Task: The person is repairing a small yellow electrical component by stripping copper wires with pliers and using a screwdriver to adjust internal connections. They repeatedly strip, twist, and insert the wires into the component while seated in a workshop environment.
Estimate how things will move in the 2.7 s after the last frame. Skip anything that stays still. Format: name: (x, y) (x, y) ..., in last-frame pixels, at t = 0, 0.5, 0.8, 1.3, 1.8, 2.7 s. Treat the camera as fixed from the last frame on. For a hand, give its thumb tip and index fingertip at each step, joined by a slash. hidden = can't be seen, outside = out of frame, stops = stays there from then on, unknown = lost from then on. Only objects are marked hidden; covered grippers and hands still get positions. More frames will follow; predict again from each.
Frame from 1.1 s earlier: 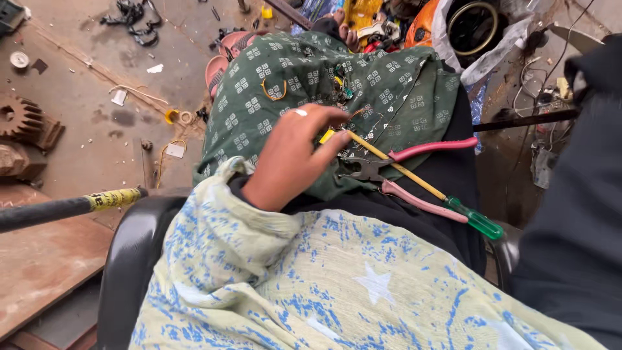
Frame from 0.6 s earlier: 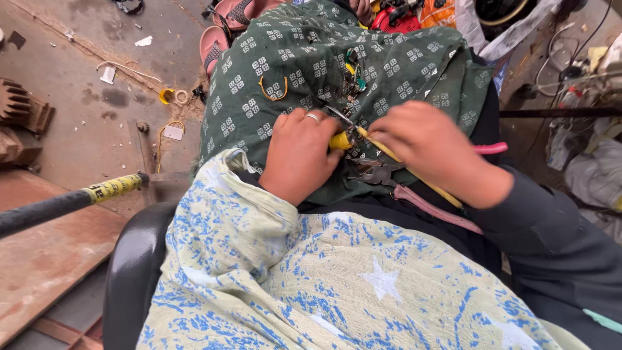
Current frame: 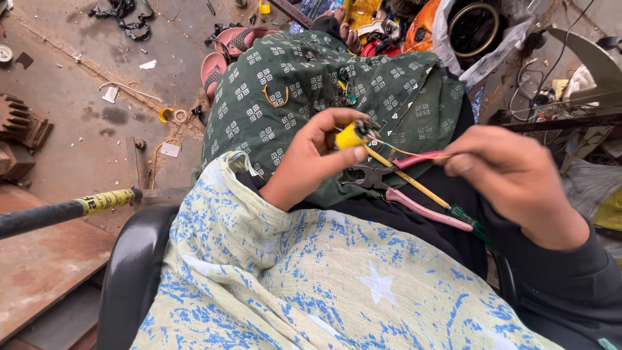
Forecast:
small yellow electrical component: (354, 135) (367, 153) (367, 142) (388, 156) (390, 155) (359, 92)
pink-handled pliers: (391, 181) (391, 181) (391, 181) (391, 181) (391, 181) (404, 172)
left hand: (362, 156)/(362, 119) (379, 167)/(373, 137) (379, 160)/(377, 125) (384, 159)/(394, 132) (374, 141)/(397, 132) (340, 87)/(347, 72)
right hand: (456, 157)/(450, 155) (417, 166)/(406, 157) (407, 167)/(406, 155) (406, 164)/(409, 150) (421, 144)/(412, 144) (446, 207)/(448, 159)

